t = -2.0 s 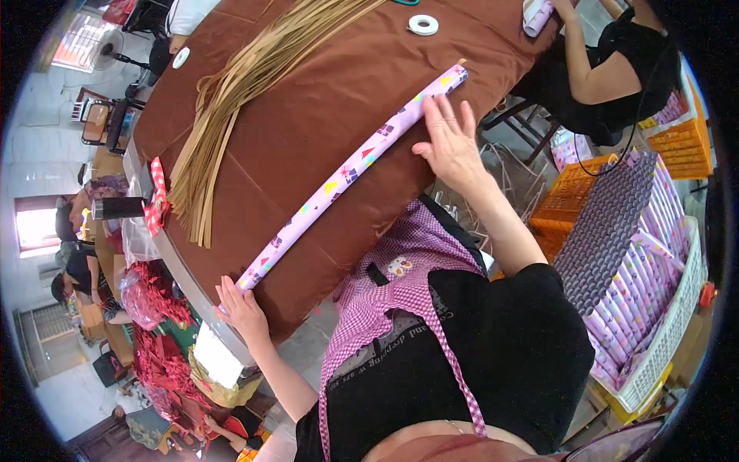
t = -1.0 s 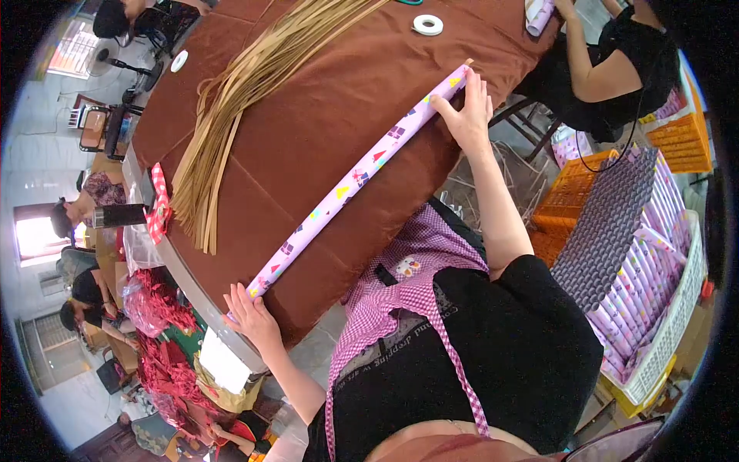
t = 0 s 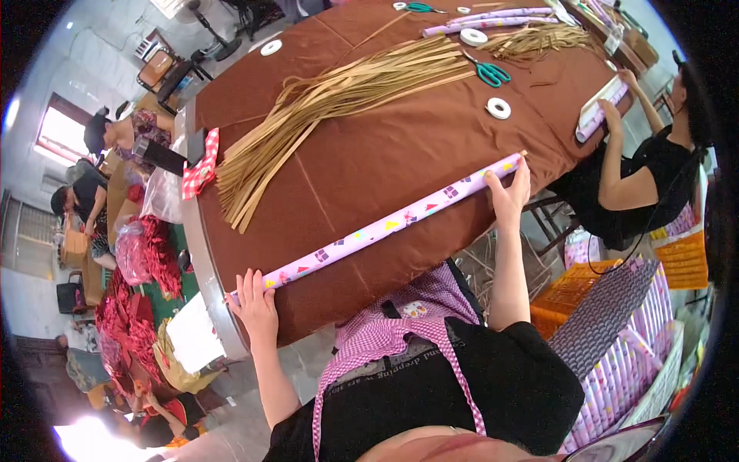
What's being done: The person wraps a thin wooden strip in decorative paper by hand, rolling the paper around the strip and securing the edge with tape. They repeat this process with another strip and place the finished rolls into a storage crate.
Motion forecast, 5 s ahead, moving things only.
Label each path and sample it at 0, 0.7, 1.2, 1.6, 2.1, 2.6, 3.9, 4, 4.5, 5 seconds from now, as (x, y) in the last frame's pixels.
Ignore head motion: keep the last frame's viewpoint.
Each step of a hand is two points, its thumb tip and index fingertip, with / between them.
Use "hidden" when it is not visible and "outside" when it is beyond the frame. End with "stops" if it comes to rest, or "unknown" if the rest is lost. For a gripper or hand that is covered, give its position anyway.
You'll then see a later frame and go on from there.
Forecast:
lilac patterned paper roll: (379, 230) (383, 221) (389, 219) (389, 219) (397, 215) (396, 213) (414, 232) (414, 233) (441, 177) (534, 105)
left hand: (267, 289)/(255, 273) (267, 285)/(256, 269) (263, 283)/(255, 271) (261, 284)/(253, 272) (259, 286)/(253, 273) (262, 290)/(248, 270) (274, 332)/(274, 317) (276, 334)/(277, 320) (333, 301)/(322, 274) (460, 206)/(440, 168)
right hand: (490, 172)/(520, 156) (510, 174)/(529, 155) (488, 181)/(486, 165) (493, 179)/(495, 173) (491, 183)/(492, 180) (464, 189)/(458, 173) (383, 255)/(367, 246) (377, 254)/(363, 248) (441, 177)/(429, 169) (481, 155)/(482, 143)

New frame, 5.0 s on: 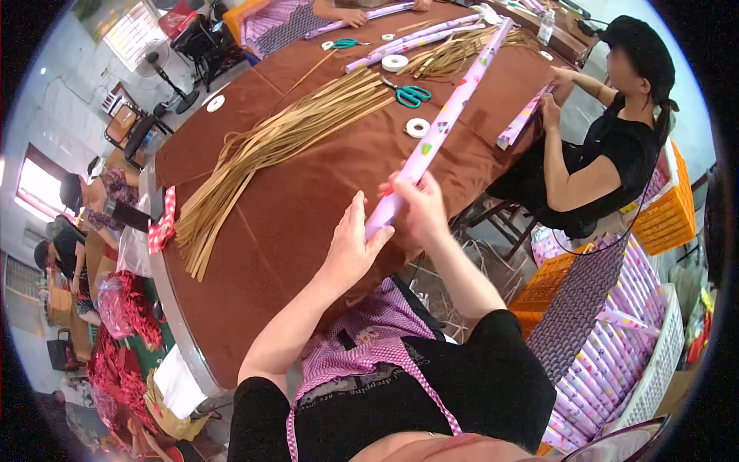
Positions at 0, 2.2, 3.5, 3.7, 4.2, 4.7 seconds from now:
lilac patterned paper roll: (448, 115) (485, 96) stops
left hand: (382, 230)/(359, 197) (261, 304)/(254, 292) (325, 260)/(329, 250) (324, 258)/(328, 248) (333, 261)/(337, 251) (361, 285)/(366, 269)
right hand: (396, 177)/(399, 165) (479, 151)/(479, 149) (592, 374)/(591, 370) (563, 397)/(563, 389) (553, 392)/(561, 386) (495, 341)/(501, 334)

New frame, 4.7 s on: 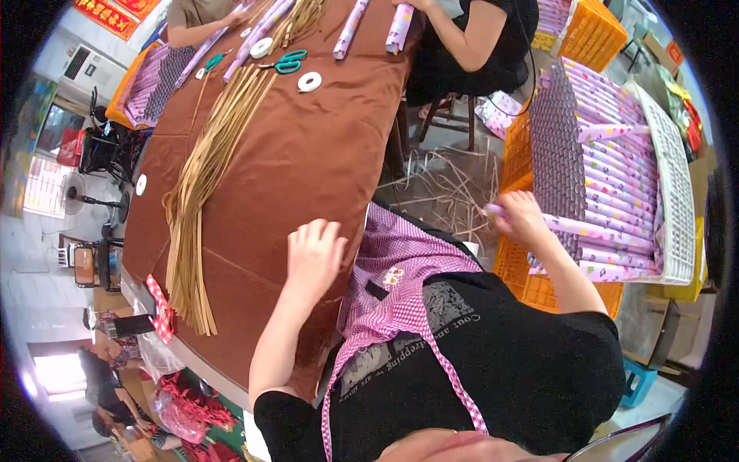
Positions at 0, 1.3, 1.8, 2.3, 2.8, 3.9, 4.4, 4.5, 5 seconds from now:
lilac patterned paper roll: (577, 228) (432, 214) (312, 237) (290, 236) (287, 250) (313, 218) (326, 219) (314, 216) (297, 232)
white tape roll: (309, 82) (309, 82) (309, 82) (309, 82) (309, 82) (309, 82) (309, 82) (309, 82) (283, 84)
left hand: (343, 242)/(338, 226) (271, 228)/(278, 227) (222, 356)/(238, 358) (284, 361)/(277, 361) (288, 308)/(267, 304) (288, 324)/(275, 318) unknown
right hand: (501, 217)/(502, 207) (513, 212)/(511, 193) (348, 197)/(324, 185) (306, 207)/(294, 205) (312, 211)/(303, 208) (332, 117)/(332, 119) (340, 76)/(339, 78) (328, 72)/(322, 71) (294, 82)/(288, 79)

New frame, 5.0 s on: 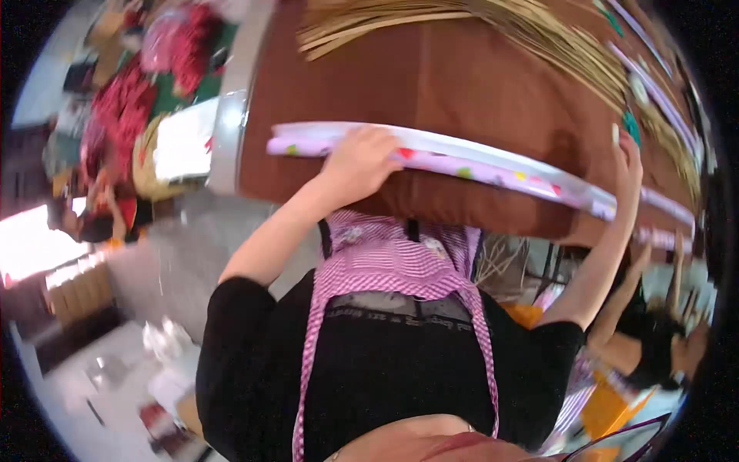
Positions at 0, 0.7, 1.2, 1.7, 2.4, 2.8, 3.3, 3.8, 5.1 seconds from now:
lilac patterned paper roll: (479, 165) (438, 158) (435, 163) (437, 168) stops
white tape roll: (617, 135) (425, 124) (432, 131) (346, 135) (338, 138) (348, 145) (346, 149) (354, 151) (351, 156)
left hand: (396, 167)/(396, 148) (410, 165)/(401, 148) (327, 168)/(325, 155) (334, 182)/(331, 166) (336, 184)/(331, 169) (332, 181)/(328, 165) (322, 152)/(326, 150) (307, 154)/(304, 155) (304, 157)/(298, 159)
right hand: (616, 145)/(617, 134) (434, 139)/(422, 125) (443, 148)/(434, 144) (357, 141)/(349, 134) (344, 126)/(336, 128) (351, 145)/(342, 133) (348, 154)/(339, 142) (348, 168)/(337, 156) (341, 155)/(338, 150)

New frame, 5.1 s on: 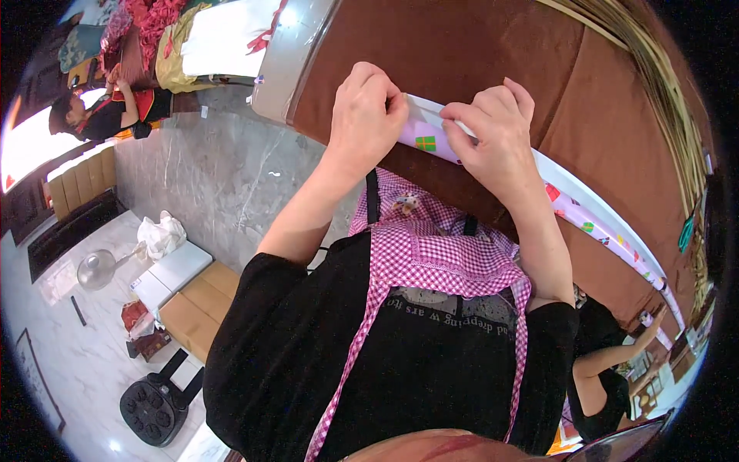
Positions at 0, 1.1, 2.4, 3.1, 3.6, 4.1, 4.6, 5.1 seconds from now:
lilac patterned paper roll: (547, 194) (547, 195) (546, 191) (549, 192) (567, 209) (547, 197) (558, 202) (556, 199)
white tape roll: (462, 127) (453, 125) hidden hidden (469, 120) (547, 158) (568, 180) (569, 177)
left hand: (397, 98)/(389, 98) (395, 98)/(387, 98) (359, 75)/(351, 73) (419, 127)/(429, 111) (424, 131)/(429, 115) (424, 133)/(429, 116) (415, 134)/(427, 114) (409, 137)/(423, 115)
right hand: (451, 122)/(452, 114) (446, 119)/(448, 114) (446, 113)/(447, 111) (444, 114)/(447, 109) (463, 121)/(455, 102) (545, 160)/(538, 145) (566, 195)/(560, 176) (567, 191)/(557, 171)

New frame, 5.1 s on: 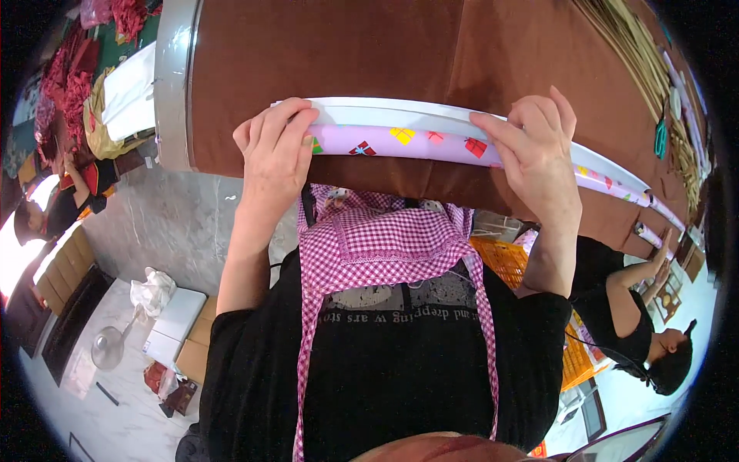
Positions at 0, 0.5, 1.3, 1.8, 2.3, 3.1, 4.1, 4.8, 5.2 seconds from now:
left hand: (306, 138)/(311, 112) (305, 139)/(311, 113) (311, 141)/(316, 113) (326, 141)/(324, 111) (335, 140)/(338, 109) (370, 146)/(379, 109) (348, 132)/(355, 107) (444, 166)/(452, 117) (440, 164)/(449, 115)

